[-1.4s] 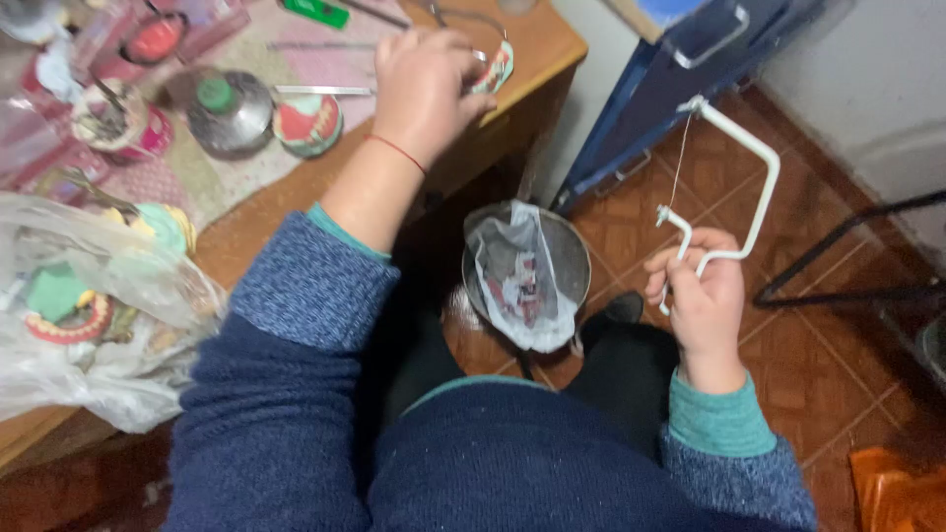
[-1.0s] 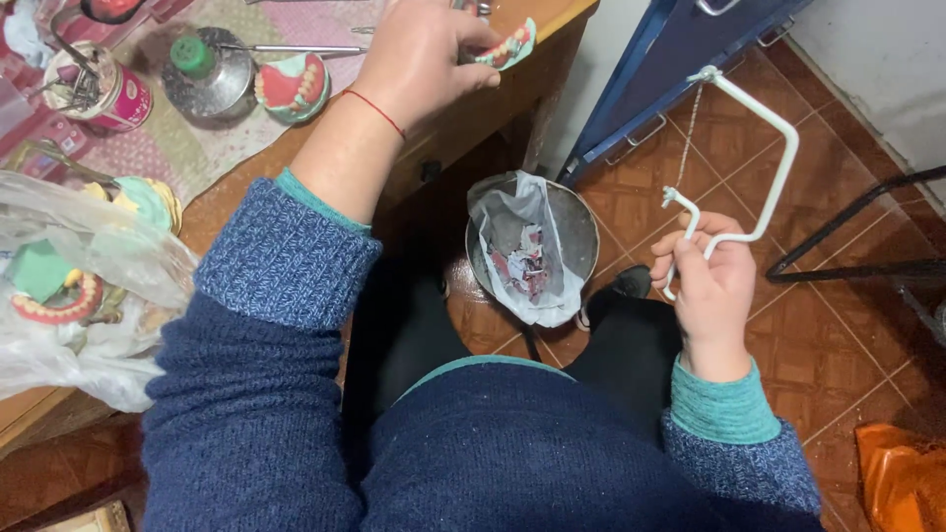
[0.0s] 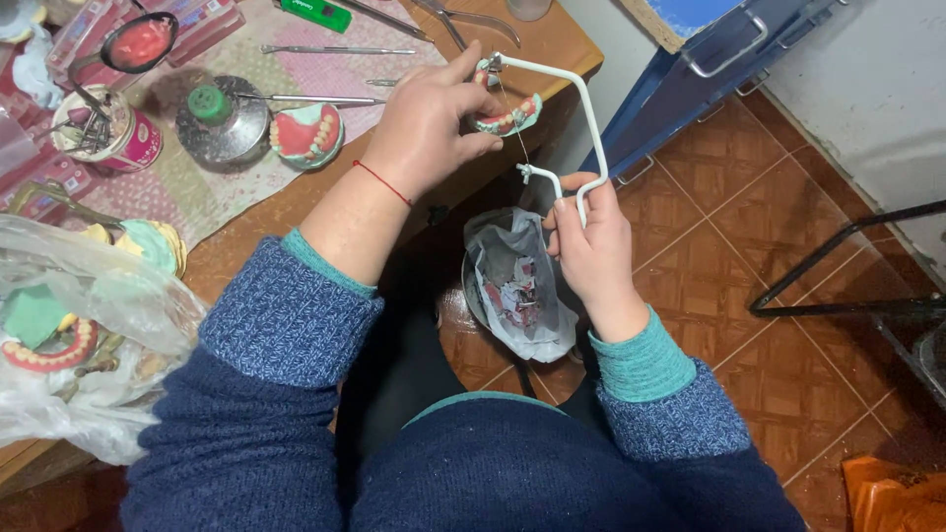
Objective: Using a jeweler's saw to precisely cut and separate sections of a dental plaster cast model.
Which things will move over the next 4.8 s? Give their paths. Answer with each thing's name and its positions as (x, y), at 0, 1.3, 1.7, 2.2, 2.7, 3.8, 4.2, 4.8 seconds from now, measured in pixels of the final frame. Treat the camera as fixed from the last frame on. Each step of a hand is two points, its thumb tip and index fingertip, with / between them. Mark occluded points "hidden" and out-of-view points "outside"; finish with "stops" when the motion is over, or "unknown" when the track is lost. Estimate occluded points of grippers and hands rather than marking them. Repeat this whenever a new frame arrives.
white-framed jeweler's saw: (559, 133) (556, 124) (559, 121) (570, 143) (569, 128) (577, 145) (578, 145) (565, 110)
right hand: (559, 201)/(559, 187) (556, 193)/(556, 183) (561, 191)/(563, 178) (575, 208)/(569, 193) (573, 193)/(565, 169) (584, 205)/(579, 179) (587, 205)/(581, 178) (573, 174)/(566, 146)

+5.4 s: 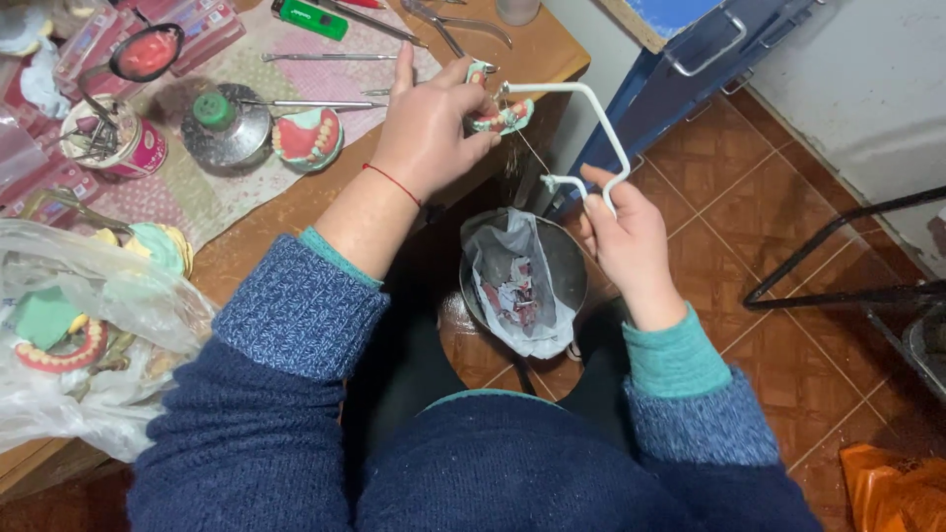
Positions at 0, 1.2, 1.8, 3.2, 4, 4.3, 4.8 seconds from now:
white-framed jeweler's saw: (575, 143) (575, 126) (574, 118) (561, 131) (541, 113) (542, 110) (538, 50)
right hand: (589, 196)/(581, 168) (592, 184)/(582, 160) (590, 180)/(579, 155) (573, 190)/(560, 180) (547, 181)/(536, 169) (548, 178)/(537, 166) (539, 122)/(542, 98)

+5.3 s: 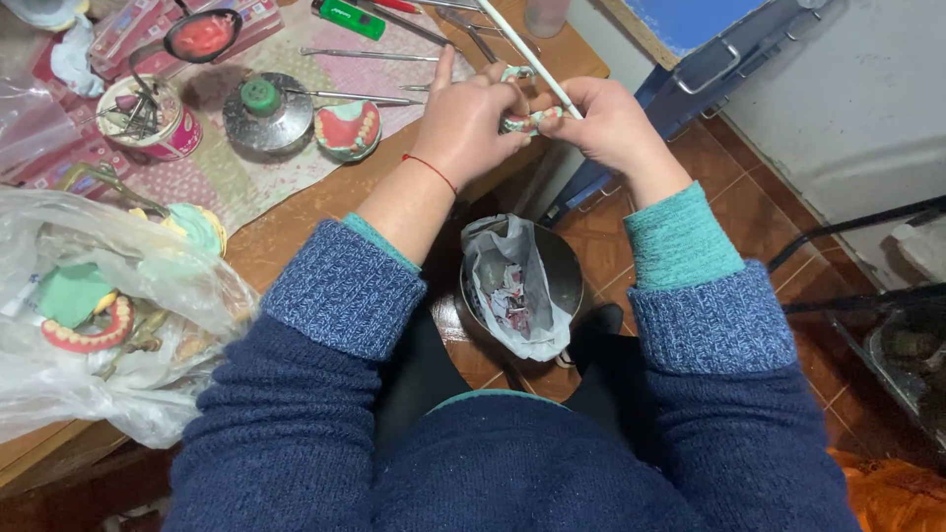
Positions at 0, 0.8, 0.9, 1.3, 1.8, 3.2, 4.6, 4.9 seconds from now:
white-framed jeweler's saw: (529, 56) (512, 77) (512, 81) (547, 77) (688, 91) (775, 196) (575, 140) (569, 141)
green horseshoe-shaped dental cast with teeth: (529, 112) (523, 111) (521, 113) (526, 116) hidden (569, 54) (517, 113) (516, 116)
left hand: (524, 141)/(513, 118) (525, 133)/(516, 95) (524, 136)/(516, 116) (523, 138)/(514, 120) (571, 150)/(630, 128) (560, 79)/(541, 37) (506, 153)/(500, 116) (501, 154)/(507, 117)
right hand: (541, 124)/(536, 111) (541, 123)/(537, 111) (546, 125)/(543, 113) (564, 134)/(557, 121) (674, 178)/(666, 155) (743, 253)/(732, 231) (581, 197)/(575, 180) (579, 195)/(576, 176)

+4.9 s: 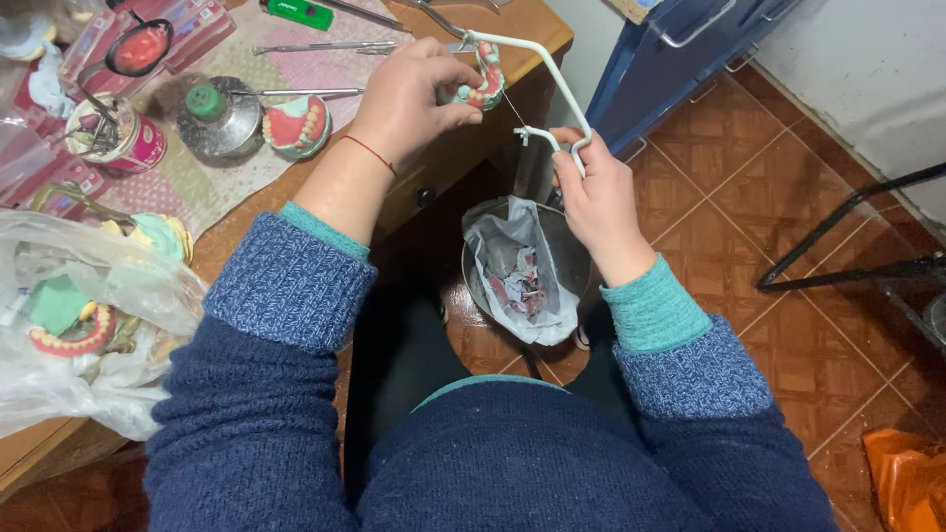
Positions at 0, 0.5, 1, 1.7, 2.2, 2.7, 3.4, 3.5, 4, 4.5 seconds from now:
white-framed jeweler's saw: (542, 99) (534, 98) (529, 90) (532, 86) (545, 120) (534, 103) (534, 105) (538, 95) (538, 130) (530, 110)
right hand: (559, 155)/(555, 136) (557, 152)/(552, 134) (545, 142)/(543, 123) (538, 140)/(530, 128) (545, 170)/(535, 163) (533, 158)/(524, 149) (532, 164)/(524, 155) (534, 153)/(525, 144) (533, 181)/(526, 172) (524, 170)/(518, 165)

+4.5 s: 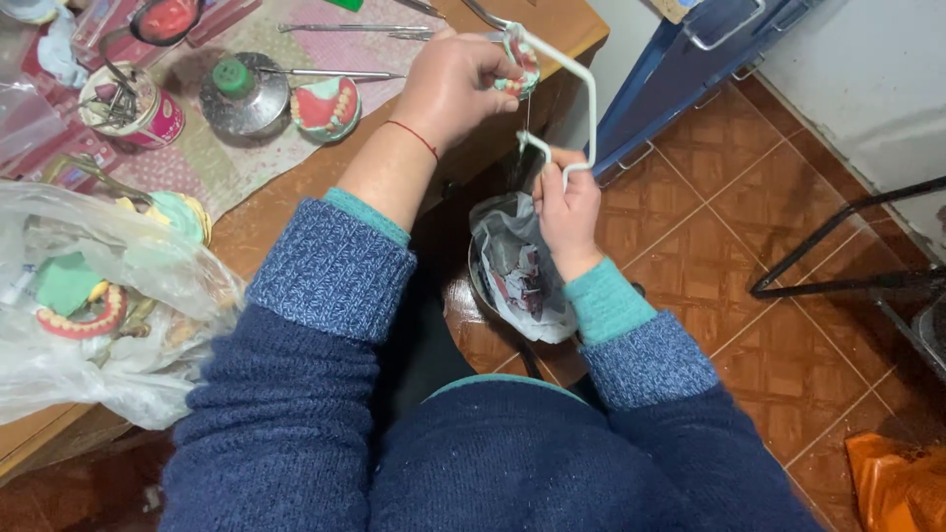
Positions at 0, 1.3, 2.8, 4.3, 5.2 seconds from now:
white-framed jeweler's saw: (559, 105) (558, 104) (556, 109) (591, 27) (647, 58)
green horseshoe-shaped dental cast with teeth: (520, 66) (521, 57) (517, 56) (540, 45) (581, 102)
left hand: (516, 106)/(515, 75) (521, 92)/(515, 68) (517, 94)/(516, 72) (517, 98)/(524, 80) (541, 124)/(544, 112)
right hand: (548, 166)/(542, 161) (548, 167)/(541, 161) (546, 173)/(540, 170) (546, 82)/(573, 81) (619, 131)/(639, 120)

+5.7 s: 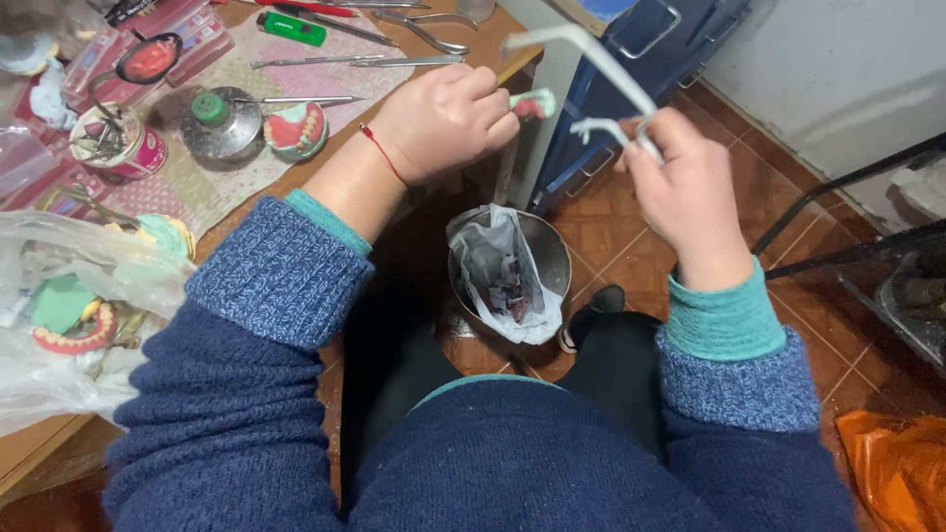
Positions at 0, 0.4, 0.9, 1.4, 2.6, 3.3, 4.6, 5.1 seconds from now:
white-framed jeweler's saw: (594, 86) (707, 62) (689, 106) (555, 128) (517, 112) (527, 112) (510, 99) (513, 105)
green horseshoe-shaped dental cast with teeth: (531, 105) (434, 60) (528, 78) (459, 90) (473, 89) (477, 88) stops
left hand: (497, 127)/(492, 126) (443, 98)/(427, 77) (521, 98)/(514, 59) (453, 131)/(454, 97) (471, 120)/(459, 102) (470, 116)/(460, 98) (465, 125)/(456, 101) (462, 126)/(454, 101)
right hand: (635, 143)/(629, 135) (691, 136)/(689, 120) (670, 170)/(671, 157) (561, 181)/(551, 174) (524, 160)/(517, 161) (539, 158)/(529, 158) (525, 145)/(513, 147) (529, 149)/(513, 148)

